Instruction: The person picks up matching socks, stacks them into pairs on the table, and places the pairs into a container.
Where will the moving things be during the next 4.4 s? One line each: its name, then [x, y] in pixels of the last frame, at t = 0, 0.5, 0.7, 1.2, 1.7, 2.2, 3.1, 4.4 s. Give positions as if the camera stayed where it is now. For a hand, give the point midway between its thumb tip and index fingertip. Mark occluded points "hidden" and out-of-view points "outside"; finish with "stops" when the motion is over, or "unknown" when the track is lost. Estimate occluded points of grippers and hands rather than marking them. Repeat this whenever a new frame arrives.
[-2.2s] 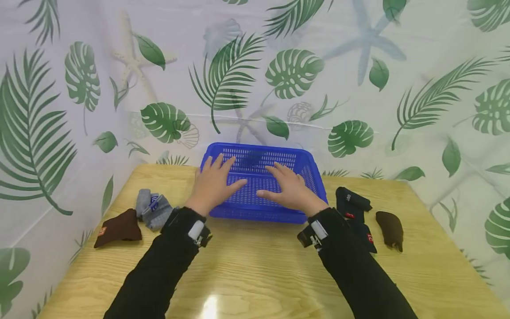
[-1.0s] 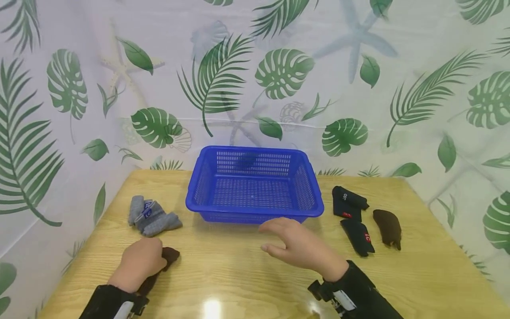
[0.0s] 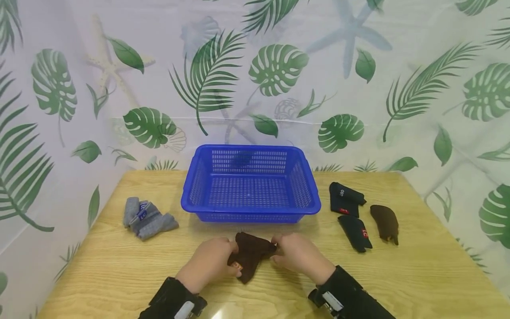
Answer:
brown sock with orange tag: [251, 253] [250, 253] [251, 252] [251, 258] [256, 266] [267, 273] [251, 269] [249, 260]
left hand: [247, 256] [243, 256] [242, 250] [234, 239] [247, 241] [269, 276] [237, 244] [257, 264]
right hand: [279, 244] [276, 241] [280, 239] [285, 249] [271, 238] [250, 245] [282, 257] [266, 264]

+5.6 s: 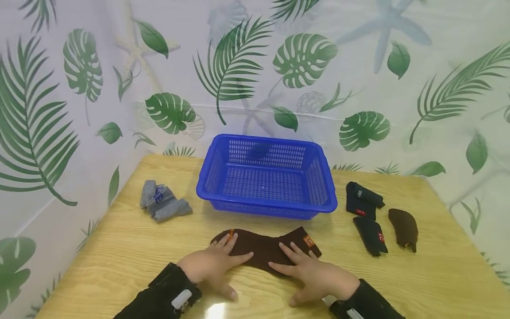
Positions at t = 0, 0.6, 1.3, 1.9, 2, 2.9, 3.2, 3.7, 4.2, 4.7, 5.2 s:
brown sock with orange tag: [404, 229] [404, 229] [404, 229] hidden hidden [301, 224] [286, 225] [276, 246] [279, 251] [278, 253] [275, 253]
left hand: [255, 265] [256, 255] [259, 251] [259, 243] [265, 239] [297, 200] [291, 207] [262, 219] [271, 233] [261, 224] [262, 231]
right hand: [283, 272] [286, 272] [365, 204] unknown

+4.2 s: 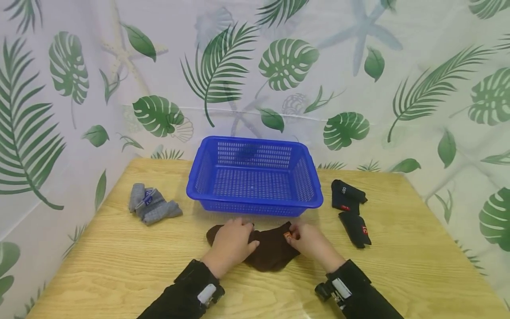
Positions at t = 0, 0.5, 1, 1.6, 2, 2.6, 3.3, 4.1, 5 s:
brown sock with orange tag: [261, 264] [261, 264] [261, 264] [261, 264] [261, 264] [260, 252] [265, 240] [273, 185] [275, 203]
brown sock with orange tag: [269, 245] [268, 247] [265, 247] [261, 246] [259, 246] [260, 244] [260, 238] [262, 185] [263, 218]
blue plastic basket: [254, 177] [254, 177] [254, 177] [254, 177] [254, 177] [254, 177] [254, 177] [254, 177] [257, 192]
left hand: [261, 230] [251, 222] [252, 229] [230, 224] [235, 227] [232, 227] [227, 226] [221, 178] [232, 204]
right hand: [294, 230] [298, 227] [298, 228] [299, 230] [299, 231] [301, 233] [302, 226] [308, 188] [311, 209]

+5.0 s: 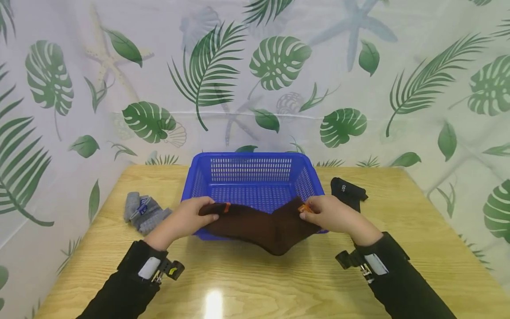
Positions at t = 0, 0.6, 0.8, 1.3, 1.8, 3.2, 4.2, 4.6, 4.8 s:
brown sock with orange tag: [257, 231] [257, 198] [255, 201] [254, 214] [254, 213] [252, 222] [253, 186] stops
brown sock with orange tag: [259, 226] [258, 193] [256, 197] [254, 211] [254, 210] [251, 216] [253, 184] stops
blue plastic basket: [254, 195] [254, 212] stops
left hand: [229, 209] [230, 176] [234, 180] [228, 198] unknown
right hand: [310, 211] [301, 182] [292, 182] [292, 201] [286, 187] [268, 215] [286, 200] [334, 213] [334, 232]

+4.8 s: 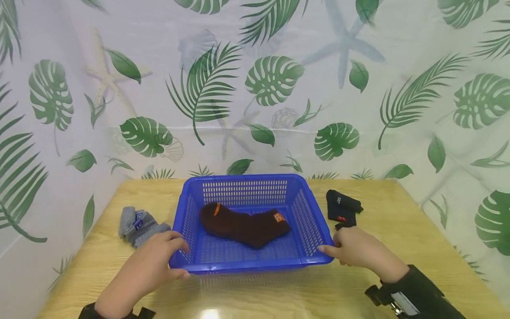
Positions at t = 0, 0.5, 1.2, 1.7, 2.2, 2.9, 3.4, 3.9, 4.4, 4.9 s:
blue plastic basket: [251, 225] [254, 193] stops
gray sock with blue tag: [150, 233] [150, 233] [153, 235] [196, 252] [266, 283] [264, 277] [263, 272] [261, 267] stops
left hand: [202, 254] [212, 215] [170, 222] [206, 247] [269, 274] [250, 281] [252, 260] [262, 279] [236, 275] [198, 229]
right hand: [330, 247] [322, 211] [321, 215] [297, 243] [270, 256] [295, 255] [286, 248] [274, 269] [282, 274] [287, 277]

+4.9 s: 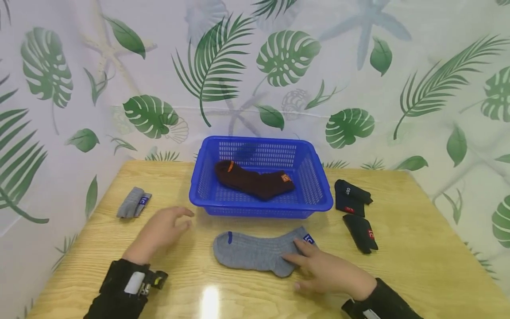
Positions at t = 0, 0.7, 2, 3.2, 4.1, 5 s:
gray sock with blue tag: [134, 203] [149, 208] [253, 245] [266, 254] [275, 250] [275, 247]
left hand: [204, 212] [162, 204] [246, 232] [254, 238] [246, 231] [232, 235]
right hand: [294, 262] [301, 278] [270, 230] [294, 235] [312, 237] [316, 229]

